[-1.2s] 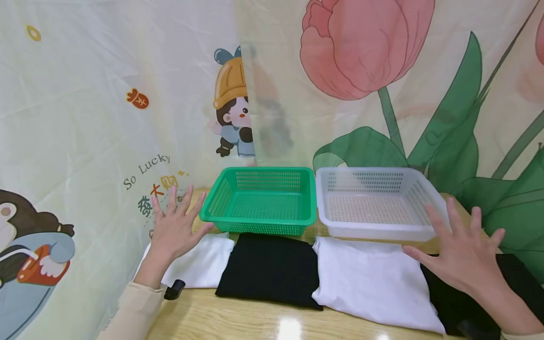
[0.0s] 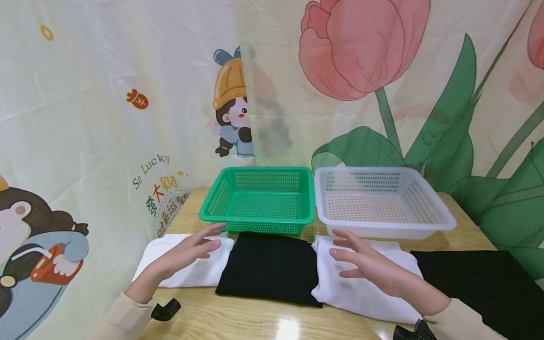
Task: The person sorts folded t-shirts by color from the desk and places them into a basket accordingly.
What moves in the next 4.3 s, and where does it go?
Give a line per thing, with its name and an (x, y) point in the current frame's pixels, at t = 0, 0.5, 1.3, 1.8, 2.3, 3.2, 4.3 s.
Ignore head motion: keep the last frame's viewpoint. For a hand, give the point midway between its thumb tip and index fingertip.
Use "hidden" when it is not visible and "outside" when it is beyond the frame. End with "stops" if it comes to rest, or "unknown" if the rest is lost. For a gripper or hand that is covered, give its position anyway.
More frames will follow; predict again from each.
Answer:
folded black t-shirt: (270, 268) (270, 268) (269, 269) (268, 269) (262, 259) (255, 187) (258, 203)
left hand: (219, 234) (230, 238) (239, 246) (243, 254) (234, 243) (228, 176) (237, 199)
right hand: (331, 242) (315, 252) (303, 253) (292, 258) (290, 248) (278, 179) (278, 198)

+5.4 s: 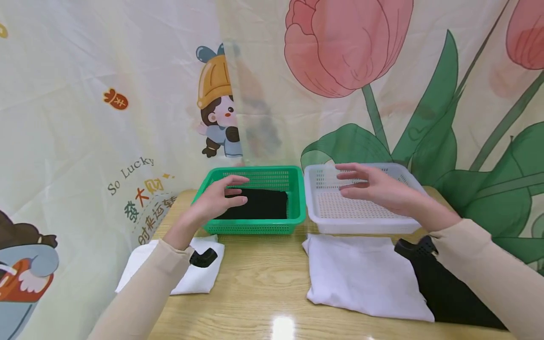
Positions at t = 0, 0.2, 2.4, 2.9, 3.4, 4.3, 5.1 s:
folded black t-shirt: (455, 291) (455, 291) (476, 285) (472, 286) (473, 279) (384, 253) (278, 203)
left hand: (246, 191) (263, 198) (432, 276) (433, 276) (431, 264) (338, 232) (251, 187)
right hand: (337, 181) (367, 190) unknown

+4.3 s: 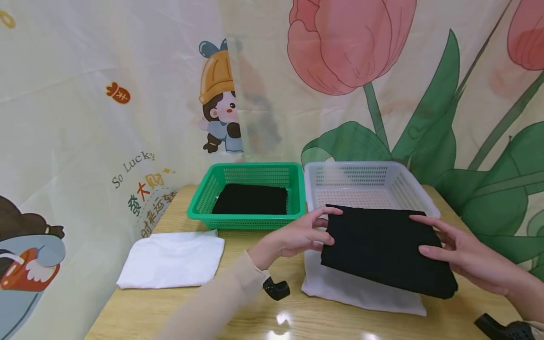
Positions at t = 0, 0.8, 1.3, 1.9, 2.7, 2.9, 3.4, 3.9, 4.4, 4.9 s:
folded black t-shirt: (382, 247) (279, 198) (254, 191) (249, 195) stops
left hand: (338, 228) (252, 182) (228, 176) (226, 185) (228, 186) (227, 183) (239, 178) (263, 197) (283, 232) (291, 246)
right hand: (414, 230) (308, 187) (278, 182) (269, 187) (269, 190) (269, 185) (300, 175) (360, 189) (402, 223) (420, 248)

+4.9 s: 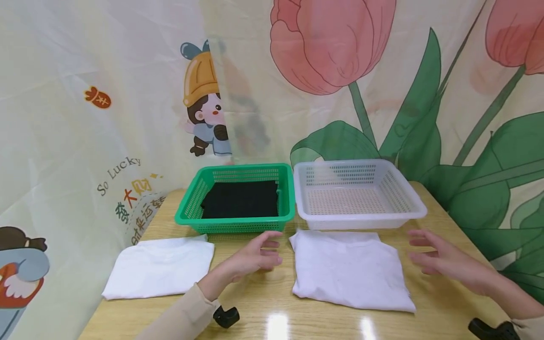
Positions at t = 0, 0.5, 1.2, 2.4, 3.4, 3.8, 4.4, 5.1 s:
larger folded white t-shirt: (349, 270) (349, 270) (348, 273) (349, 274) (368, 187) (360, 187) (355, 197) (351, 199)
left hand: (281, 248) (292, 252) (308, 258) (315, 259) (332, 179) (328, 178) (326, 190) (324, 195)
right hand: (408, 245) (401, 255) (387, 257) (375, 260) (398, 172) (385, 174) (374, 186) (373, 190)

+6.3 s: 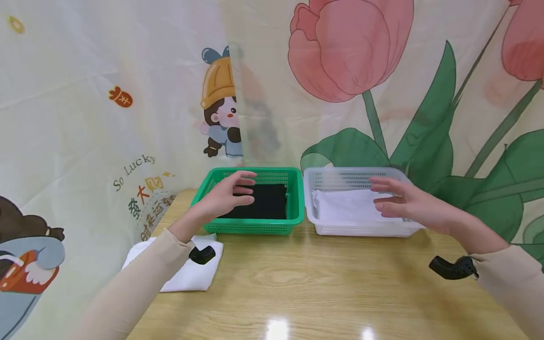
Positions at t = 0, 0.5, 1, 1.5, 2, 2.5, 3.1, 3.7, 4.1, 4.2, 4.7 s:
smaller folded white t-shirt: (177, 265) (177, 265) (177, 265) (177, 265) (173, 263) (185, 266) (195, 270) (203, 272) (223, 269) (230, 268) (279, 267)
left hand: (254, 188) (207, 200) (174, 221) (145, 236) (140, 248) (154, 253) (166, 260) (176, 262) (195, 259) (201, 259) (247, 256)
right hand: (372, 194) (343, 223) (305, 243) (267, 255) (244, 256) (236, 258) (229, 255) (226, 256) (247, 255) (255, 254) (305, 254)

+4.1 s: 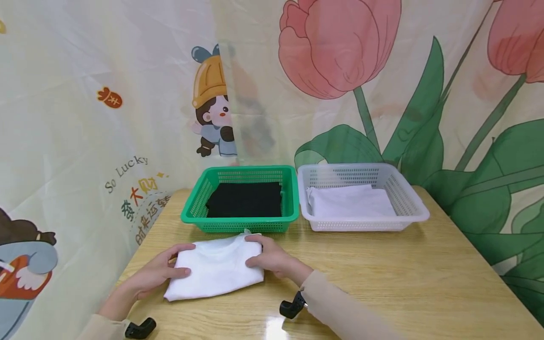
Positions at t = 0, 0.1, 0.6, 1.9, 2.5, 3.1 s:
smaller folded white t-shirt: (217, 268) (224, 267) (273, 264) (383, 225) (366, 195) hidden
left hand: (191, 260) (197, 259) (243, 254) (344, 212) (336, 186) unknown
right hand: (243, 253) (251, 252) (301, 251) (413, 213) (392, 187) unknown

